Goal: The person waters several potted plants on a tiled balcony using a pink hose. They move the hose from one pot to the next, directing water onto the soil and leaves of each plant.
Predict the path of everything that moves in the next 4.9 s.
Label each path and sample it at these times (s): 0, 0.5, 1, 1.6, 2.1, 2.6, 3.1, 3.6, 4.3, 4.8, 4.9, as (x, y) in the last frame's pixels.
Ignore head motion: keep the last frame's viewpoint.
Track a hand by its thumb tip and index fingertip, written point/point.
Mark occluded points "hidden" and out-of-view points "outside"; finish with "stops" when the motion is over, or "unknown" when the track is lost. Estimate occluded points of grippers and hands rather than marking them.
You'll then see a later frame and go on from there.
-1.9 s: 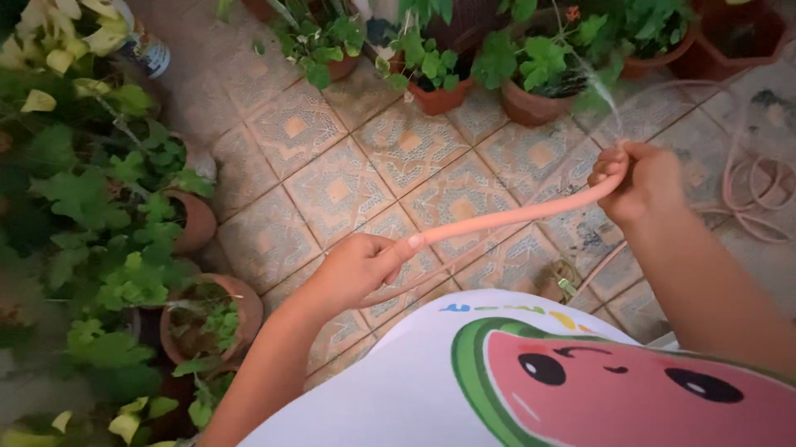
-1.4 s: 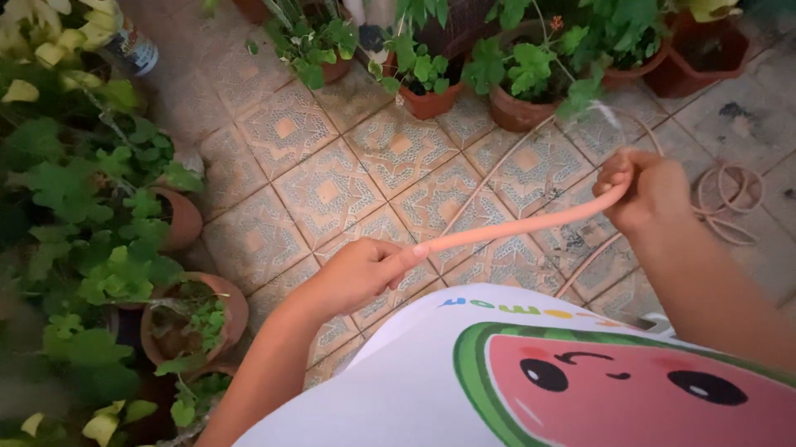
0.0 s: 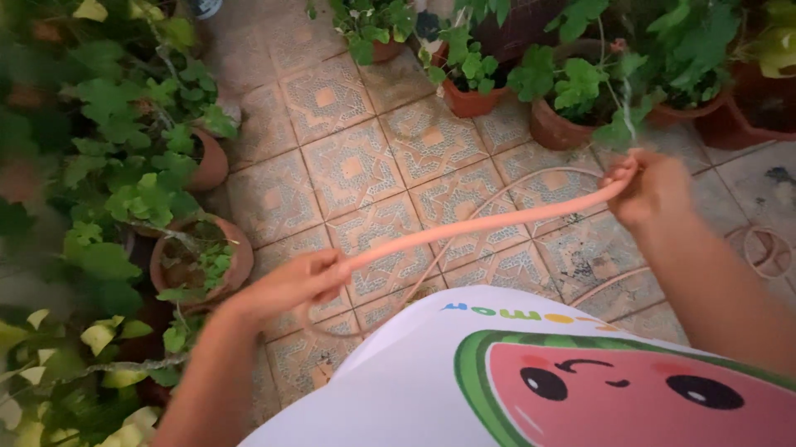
pink garden hose: (485, 222) (525, 190) (542, 204) (544, 201) (547, 206) (542, 207) (449, 230) (320, 288) (231, 327) (213, 292) (214, 289)
left hand: (356, 268)/(338, 290) (396, 198)/(381, 229) (418, 213)/(392, 242) (423, 212)/(399, 244) (428, 232)/(405, 262) (414, 238)/(387, 269) (330, 301)/(320, 333) (259, 377)/(277, 393) (201, 403)/(229, 407) (183, 361)/(214, 363) (185, 356)/(216, 358)
right hand: (628, 160)/(639, 161) (665, 144)/(678, 143) (678, 177)/(690, 167) (680, 169)/(695, 161) (674, 160)/(686, 156) (654, 137)/(659, 132) (520, 125)/(526, 121) (280, 200)/(286, 205) (201, 276)/(208, 277) (186, 248)/(191, 249) (185, 244)/(191, 245)

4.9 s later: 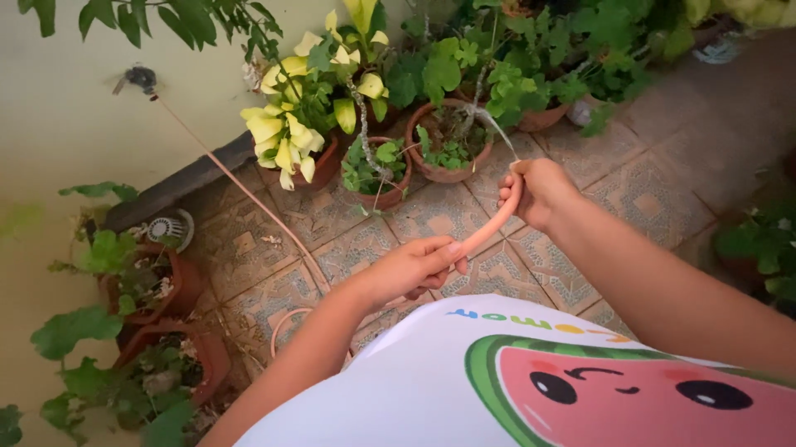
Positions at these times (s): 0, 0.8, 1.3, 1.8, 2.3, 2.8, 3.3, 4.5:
pink garden hose: (496, 222) (510, 229) (512, 236) (510, 237) (506, 234) (508, 233) (505, 233) (504, 227)
left hand: (460, 244)/(460, 269) (480, 254)/(482, 279) (484, 263)/(487, 288) (482, 262)/(485, 288) (475, 259)/(478, 285) (476, 258)/(477, 283) (474, 257)/(479, 282) (472, 251)/(476, 277)
right hand: (515, 167)/(512, 170) (523, 171)/(522, 175) (524, 181)/(524, 184) (522, 188)/(520, 193) (518, 184)/(518, 189) stops

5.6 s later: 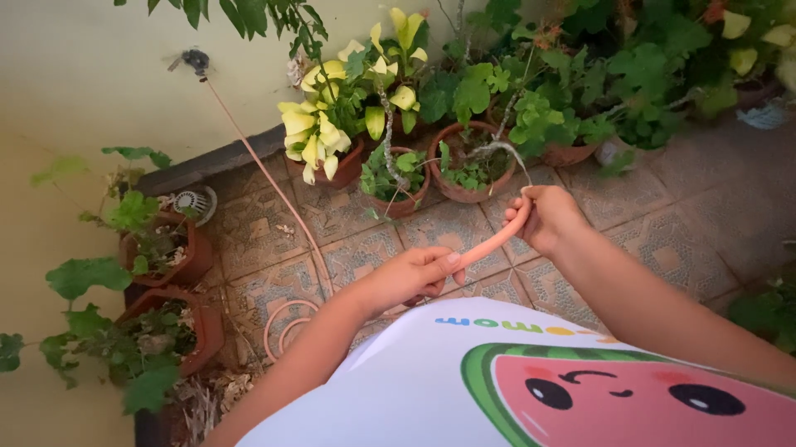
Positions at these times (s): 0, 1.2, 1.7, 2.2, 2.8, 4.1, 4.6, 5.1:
pink garden hose: (500, 237) (514, 214) (535, 209) (525, 210) (422, 168) (391, 145) (402, 138) (405, 137)
left hand: (459, 253)/(458, 280) (472, 240)/(473, 265) (476, 254)/(466, 286) (458, 245)/(447, 280) (342, 178)/(329, 205) (309, 154)/(300, 177) (320, 150)/(312, 175) (321, 152)/(314, 178)
right hand: (528, 191)/(527, 196) (540, 157)/(543, 155) (576, 123)/(574, 122) (567, 133)/(565, 126) (487, 113)/(487, 113) (459, 94)/(459, 97) (469, 85)/(469, 88) (470, 82)/(470, 84)

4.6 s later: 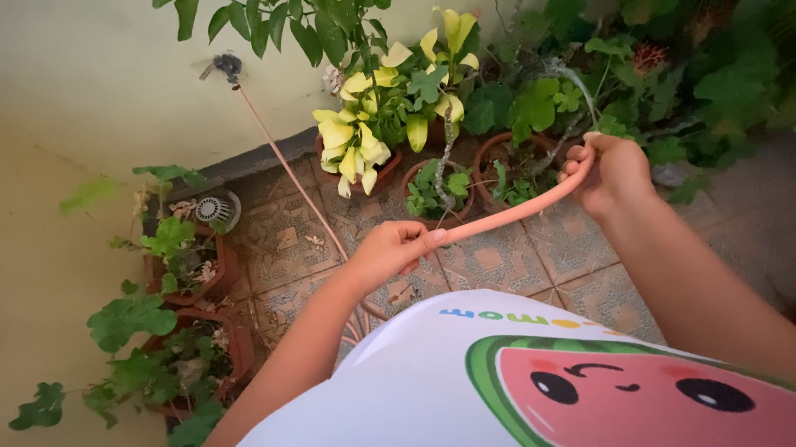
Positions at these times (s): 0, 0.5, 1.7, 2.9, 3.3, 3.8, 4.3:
pink garden hose: (525, 209) (529, 207) (541, 219) (481, 241) stops
left hand: (445, 234)/(432, 260) (447, 237)/(434, 265) (461, 240)/(447, 269) (417, 268)/(418, 297) stops
right hand: (595, 140)/(590, 140) (597, 137)/(591, 136) (608, 156)/(603, 155) (513, 185)/(507, 185) stops

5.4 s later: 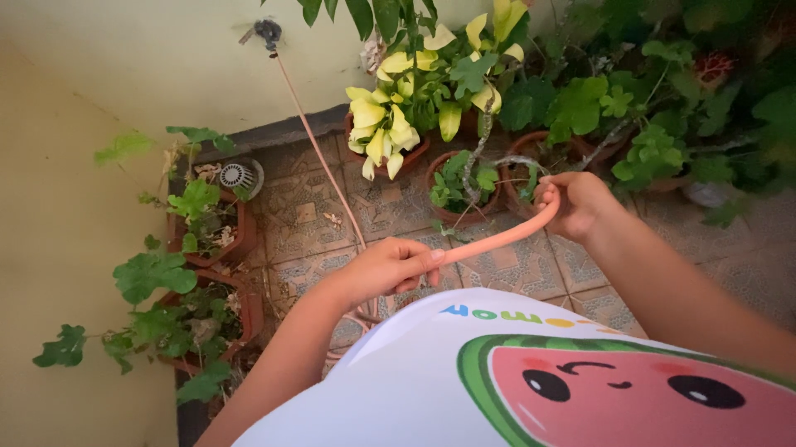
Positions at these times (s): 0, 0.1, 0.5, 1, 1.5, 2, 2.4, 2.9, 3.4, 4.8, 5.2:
pink garden hose: (510, 235) (509, 233) (502, 224) (497, 186) (527, 144) (556, 113) (564, 100) (564, 96) (575, 86) (572, 93) (570, 95)
left hand: (440, 256)/(439, 283) (439, 253)/(439, 282) (430, 241)/(429, 270) (422, 203)/(421, 232) (463, 152)/(465, 178) (510, 119)/(512, 143) (516, 109)/(516, 132) (521, 101)/(522, 127) (533, 89)/(533, 115) (533, 98)/(534, 123) (530, 102)/(532, 126)
right hand: (547, 182)/(548, 184) (546, 183)/(545, 184) (542, 171)/(538, 171) (551, 117)/(546, 117) (565, 91)/(561, 92) (580, 67)/(575, 69) (590, 54)/(583, 57) (592, 46)/(587, 50) (603, 34)/(595, 39) (594, 47)/(586, 51) (593, 47)/(584, 52)

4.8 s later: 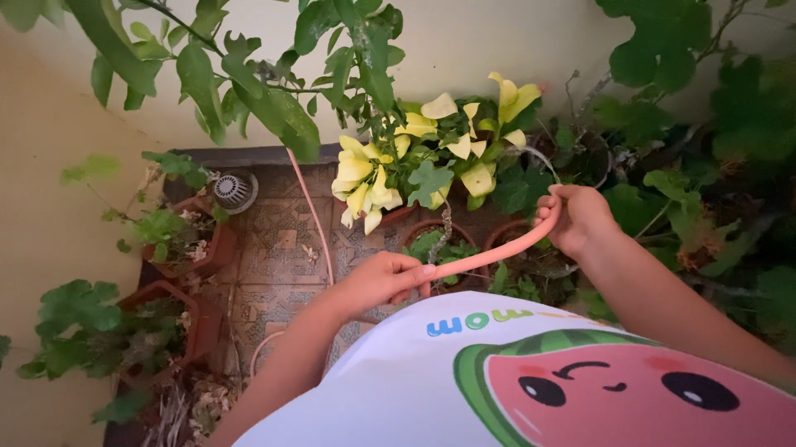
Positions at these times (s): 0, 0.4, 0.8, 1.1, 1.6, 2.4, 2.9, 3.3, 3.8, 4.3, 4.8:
pink garden hose: (505, 251) (503, 252) (500, 251) (498, 250) (498, 256) (494, 260) (428, 275) (361, 299) (303, 320) (271, 331) (306, 334)
left hand: (433, 270)/(430, 295) (429, 272)/(426, 299) (427, 273)/(425, 301) (426, 274)/(423, 300) (428, 280)/(425, 307) (421, 284)/(420, 311) (352, 318)/(356, 343) (265, 358)/(274, 383) (189, 374)/(195, 399) (154, 380)/(159, 405) (193, 385)/(200, 407)
right hand: (558, 190)/(551, 190) (556, 190)/(548, 190) (555, 188)/(548, 188) (554, 187)/(545, 183) (548, 195)/(540, 197) (544, 196)/(538, 198) (464, 202)/(460, 204) (411, 228)/(410, 229) (371, 250)/(369, 252) (345, 261)/(342, 265) (375, 260)/(374, 264)

